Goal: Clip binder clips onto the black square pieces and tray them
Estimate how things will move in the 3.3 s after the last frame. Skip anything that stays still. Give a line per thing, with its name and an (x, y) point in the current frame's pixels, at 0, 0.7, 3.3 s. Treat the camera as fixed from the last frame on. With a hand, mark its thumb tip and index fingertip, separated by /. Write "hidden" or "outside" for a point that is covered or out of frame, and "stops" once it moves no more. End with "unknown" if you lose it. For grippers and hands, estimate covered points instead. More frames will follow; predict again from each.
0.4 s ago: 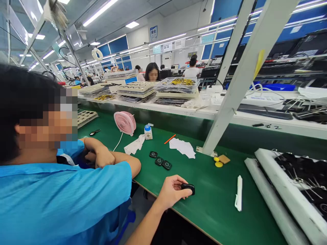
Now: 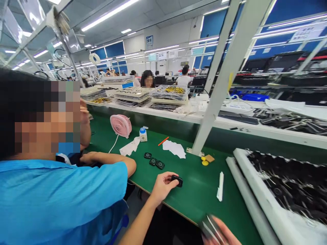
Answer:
black binder clip: hidden (185, 184) (172, 182)
left hand: (179, 178)/(177, 174) (179, 179)/(178, 174) (183, 188)/(182, 183)

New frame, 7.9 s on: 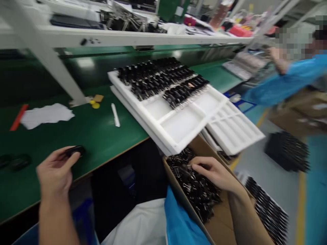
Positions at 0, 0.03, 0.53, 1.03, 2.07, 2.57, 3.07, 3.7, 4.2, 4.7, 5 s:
black square piece: (75, 151) (75, 152) (75, 159) (62, 157) hidden hidden hidden (71, 157) (73, 157) (74, 155) (77, 159)
black binder clip: (188, 167) (182, 171) (80, 146) (85, 143) hidden hidden hidden (67, 169) (69, 169) (70, 166) (67, 166)
black binder clip: hidden hidden hidden hidden hidden hidden hidden hidden (107, 154) (93, 141) (93, 150)
left hand: (79, 154)/(70, 149) (79, 154)/(70, 149) (80, 160)/(78, 152) (65, 157)/(65, 151) unknown
right hand: (188, 166)/(186, 170) (183, 168)/(181, 172) (85, 138)/(89, 143) (87, 142)/(93, 146) (165, 180)/(163, 185) (177, 162)/(178, 161) (191, 152)/(191, 157) unknown

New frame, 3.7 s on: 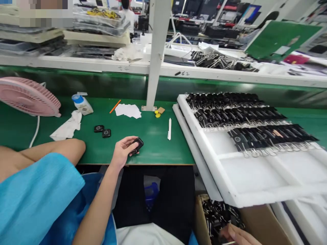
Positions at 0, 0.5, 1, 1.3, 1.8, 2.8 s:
black square piece: (137, 144) (138, 144) (139, 143) (139, 147) (141, 150) (196, 150)
black binder clip: (133, 151) (133, 151) (134, 150) (133, 149) (134, 149) (183, 142)
black binder clip: hidden (163, 157) (153, 140) (151, 147) (148, 150) (205, 155)
left hand: (138, 143)/(137, 139) (139, 144)/(138, 140) (139, 143)/(138, 139) (141, 147)/(141, 142) (144, 150)/(144, 145) (127, 133)/(130, 131)

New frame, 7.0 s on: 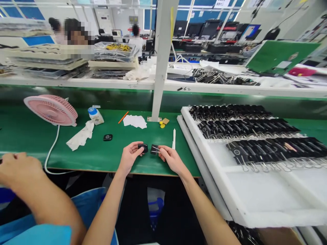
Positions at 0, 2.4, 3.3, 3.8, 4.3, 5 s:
black square piece: (143, 148) (144, 149) (146, 157) (149, 160) (247, 186) (235, 150)
black binder clip: (155, 150) (140, 148) (140, 156) (141, 158) (237, 171) (228, 145)
black binder clip: hidden (206, 218) (155, 156) (154, 159) (254, 200) (243, 157)
left hand: (145, 148)/(143, 143) (151, 149)/(146, 142) (149, 158)/(150, 152) (140, 154)/(139, 150) (141, 145)/(140, 144) (156, 141)/(151, 137)
right hand: (159, 148)/(155, 149) (195, 216)/(194, 218) (160, 154)/(162, 150) (153, 158)/(152, 153) (250, 194)/(242, 180) (238, 155)/(240, 149)

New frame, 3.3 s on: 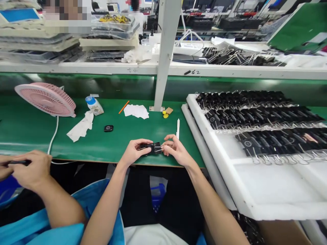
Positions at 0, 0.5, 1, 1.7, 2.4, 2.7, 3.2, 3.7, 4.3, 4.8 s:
black square piece: (148, 148) (152, 151) (265, 183) (248, 142) (238, 141) stops
black square piece: hidden hidden (156, 129) (159, 131) (146, 138) (141, 137) (138, 141) (135, 140) (131, 140) (135, 142)
black binder clip: (142, 147) (144, 149) (252, 166) (240, 136) hidden hidden hidden hidden hidden hidden
black binder clip: (158, 147) (157, 150) (271, 197) (256, 149) hidden hidden hidden hidden hidden hidden
black binder clip: hidden hidden hidden hidden hidden hidden (256, 228) (185, 196) (145, 136) (147, 142)
left hand: (152, 149)/(152, 143) (143, 145)/(141, 141) (143, 136)/(143, 135) (159, 132)/(154, 127) (150, 141)/(146, 132) (143, 140)/(139, 133) (141, 141)/(138, 138) (138, 140)/(136, 139) (134, 139)/(133, 140) (137, 143)/(136, 140)
right hand: (163, 146)/(165, 141) (156, 150)/(155, 144) (268, 193)/(257, 176) (250, 147)/(253, 140) (305, 224)/(300, 218) (237, 210)/(239, 214) (247, 220)/(252, 224) (172, 190)/(178, 180) (149, 138)/(148, 139) (150, 139)/(148, 143)

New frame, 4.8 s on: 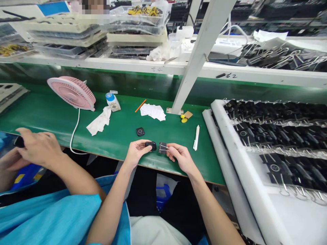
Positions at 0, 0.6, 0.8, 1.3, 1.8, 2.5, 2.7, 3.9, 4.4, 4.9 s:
black square piece: (151, 146) (152, 148) (152, 148) (153, 147) (154, 146) (153, 149) (155, 153) (275, 174) (249, 148) (249, 148)
black binder clip: (163, 148) (161, 150) (159, 150) (153, 149) (147, 148) (146, 150) (149, 153) (295, 170) hidden hidden
black binder clip: hidden hidden hidden hidden hidden (167, 152) (166, 155) (317, 197) hidden hidden
right hand: (168, 146)/(163, 147) (164, 152)/(161, 145) (183, 207)/(174, 183) (267, 223)/(271, 225) (50, 143)/(30, 151) (173, 150)/(167, 152) (171, 154)/(165, 153) (304, 187)/(318, 196) outside (243, 231)/(244, 234)

